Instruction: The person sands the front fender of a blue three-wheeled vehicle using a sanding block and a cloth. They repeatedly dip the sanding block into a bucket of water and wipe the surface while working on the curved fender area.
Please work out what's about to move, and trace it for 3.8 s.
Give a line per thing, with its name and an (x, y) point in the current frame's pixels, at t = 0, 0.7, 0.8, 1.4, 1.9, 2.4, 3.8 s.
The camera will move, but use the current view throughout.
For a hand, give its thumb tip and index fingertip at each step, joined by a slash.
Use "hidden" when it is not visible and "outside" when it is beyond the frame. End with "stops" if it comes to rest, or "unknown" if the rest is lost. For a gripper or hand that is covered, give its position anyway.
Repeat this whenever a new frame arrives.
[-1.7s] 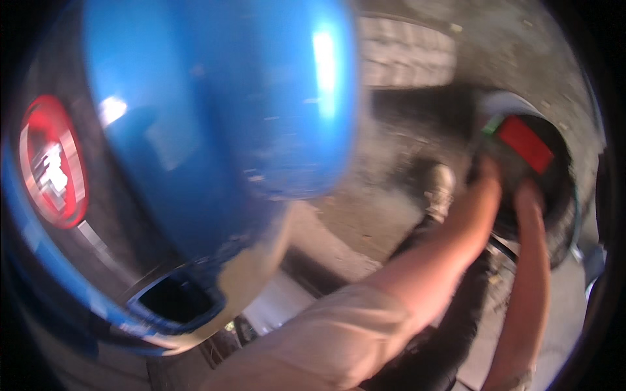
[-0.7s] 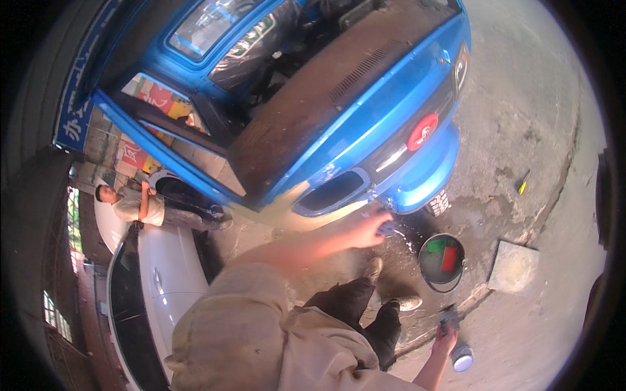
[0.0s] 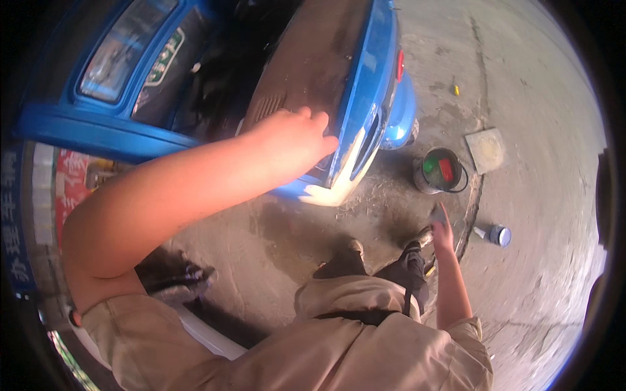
sanding block with sandpaper: (437, 215) (402, 208) (395, 207) (346, 197) (348, 190) (350, 183) hidden
left hand: (296, 154)/(316, 145) (290, 170)/(310, 162) (295, 165)/(319, 157) (287, 159)/(313, 155) (293, 161)/(314, 158) (295, 163)/(318, 159) (326, 168)/(337, 165)
right hand: (434, 226)/(437, 209) (345, 195)/(348, 163) (349, 185)/(350, 152) (347, 198)/(345, 168) (353, 191)/(351, 163) (358, 194)/(351, 165) (363, 192)/(353, 164)

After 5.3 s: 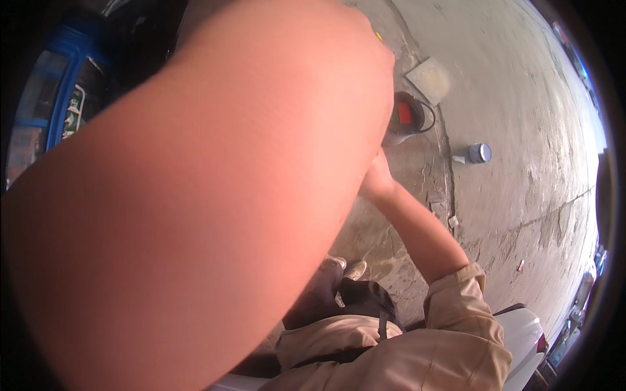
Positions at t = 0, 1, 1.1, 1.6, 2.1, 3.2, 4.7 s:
left hand: (291, 99)/(306, 78) (290, 89)/(309, 72) (292, 97)/(312, 80) (317, 97)/(334, 74) (312, 94)/(332, 73) (282, 82)/(310, 58) (286, 103)/(300, 74)
right hand: (337, 142)/(322, 105) (341, 154)/(342, 123) (338, 151)/(335, 122) (325, 116)/(354, 113) (323, 85)/(355, 98) (315, 109)/(349, 110) (322, 134)/(346, 130)

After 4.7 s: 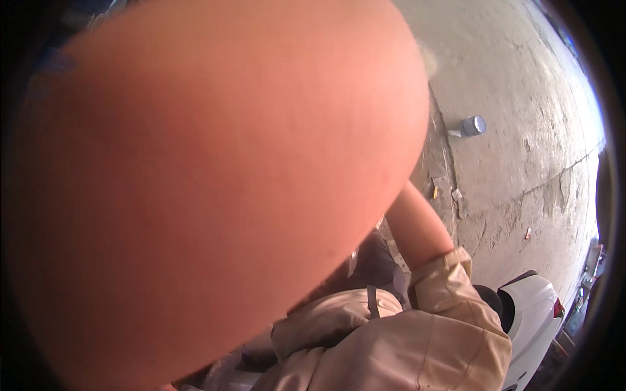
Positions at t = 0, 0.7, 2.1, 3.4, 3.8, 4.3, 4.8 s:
sanding block with sandpaper: hidden hidden hidden (373, 157) (372, 169) (336, 174) (345, 170)
blue cloth: hidden hidden hidden (334, 95) (322, 174) (237, 127) (238, 145)
left hand: (299, 77)/(308, 53) (306, 83)/(308, 59) (332, 103)/(320, 75) (318, 101)/(327, 85) (292, 188)/(316, 156) (211, 164)/(259, 107) (227, 206)/(255, 115)
right hand: (325, 113)/(345, 109) (335, 127)/(338, 124) (332, 119)/(332, 112) (372, 143)/(368, 142) (375, 172)/(363, 157) (340, 188)/(329, 152) (338, 198)/(326, 149)

